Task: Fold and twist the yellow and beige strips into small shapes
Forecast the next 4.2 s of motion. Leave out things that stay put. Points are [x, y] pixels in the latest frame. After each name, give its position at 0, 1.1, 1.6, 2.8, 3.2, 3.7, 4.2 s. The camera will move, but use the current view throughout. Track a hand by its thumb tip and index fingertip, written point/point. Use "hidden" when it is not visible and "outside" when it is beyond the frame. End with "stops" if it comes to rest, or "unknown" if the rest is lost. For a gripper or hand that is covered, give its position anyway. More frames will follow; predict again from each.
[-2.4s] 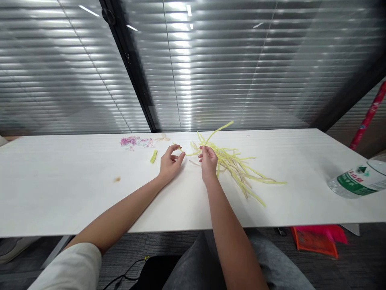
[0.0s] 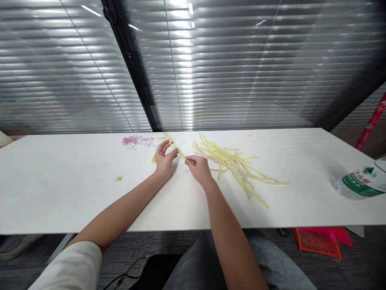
yellow pipe cleaner: [179, 150] [177, 151] [183, 158] [184, 160] stops
left hand: [178, 150]/[169, 142] [177, 146]/[176, 147] [185, 153]/[184, 153] [186, 153]/[187, 153] [185, 153]/[186, 152] [184, 154]/[186, 150] [186, 157]/[187, 151]

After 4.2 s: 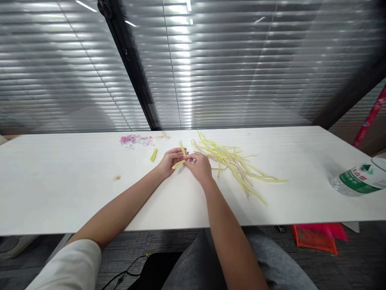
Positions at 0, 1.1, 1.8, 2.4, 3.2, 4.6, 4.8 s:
yellow pipe cleaner: [183, 159] [186, 152] [185, 152] [189, 154] [190, 153] [193, 155] [193, 154]
left hand: [184, 156]/[186, 150] [187, 155]/[188, 153] [188, 154]/[188, 155] [189, 156]/[191, 160] [191, 158]/[196, 158] [192, 159]/[194, 165] [192, 159]/[194, 166]
right hand: [184, 161]/[184, 159] [185, 157]/[188, 160] [184, 158]/[188, 161] [191, 151]/[190, 150] [190, 151]/[186, 153] [195, 148]/[190, 149] [196, 148]/[191, 150]

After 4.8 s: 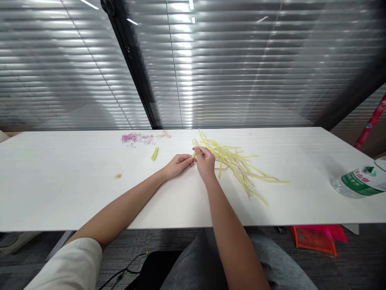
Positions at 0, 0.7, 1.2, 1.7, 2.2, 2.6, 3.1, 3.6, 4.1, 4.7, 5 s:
yellow pipe cleaner: [194, 154] [194, 154] [194, 154] [194, 155] [192, 148] [175, 142] [165, 140] [173, 151] [173, 150] [173, 151] [177, 152]
small folded yellow pipe cleaner: [155, 153] [155, 153] [155, 153] [155, 153] [155, 153] hidden hidden hidden hidden [168, 151] [174, 153]
left hand: [193, 159]/[195, 165] [193, 159]/[194, 165] [194, 161]/[191, 165] [195, 161]/[193, 165] [193, 155]/[193, 154] [175, 147]/[174, 150] [165, 145]/[164, 145] [170, 149]/[168, 152] [172, 151]/[162, 146] [173, 154]/[166, 148] [175, 154]/[174, 144]

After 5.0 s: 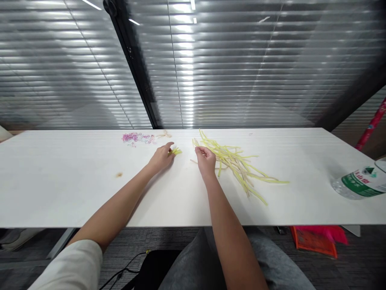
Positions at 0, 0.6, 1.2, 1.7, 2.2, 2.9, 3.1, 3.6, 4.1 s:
yellow pipe cleaner: [177, 151] [186, 152] [187, 154] [186, 154] [186, 155] [186, 157] [185, 155] [182, 157] [182, 158]
small folded yellow pipe cleaner: [174, 152] [183, 153] [184, 155] [183, 153] [182, 155] [181, 158] [182, 157] [179, 165] [179, 165]
left hand: [175, 154]/[174, 144] [188, 157]/[187, 153] [190, 160]/[188, 155] [189, 157]/[186, 157] [188, 158]/[185, 162] [189, 161]/[186, 163] [189, 159]/[186, 162] [187, 161]/[185, 163] [186, 162]/[185, 164]
right hand: [197, 148]/[195, 149] [187, 152]/[189, 149] [188, 153]/[189, 154] [189, 152]/[190, 154] [189, 154]/[188, 154] [189, 156]/[189, 158] [188, 154]/[189, 156] stops

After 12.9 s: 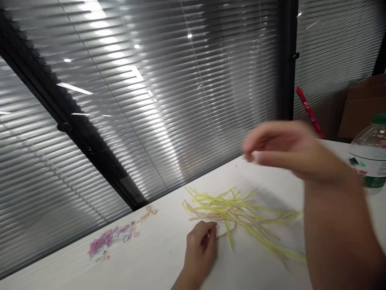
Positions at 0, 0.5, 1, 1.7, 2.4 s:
long wavy yellow pipe cleaner: hidden [227, 201] [223, 164] [221, 146] [221, 141]
right hand: [230, 163]/[228, 161] [225, 208]/[221, 194] [224, 168]/[225, 170] [221, 147]/[221, 147] [212, 156]/[217, 157]

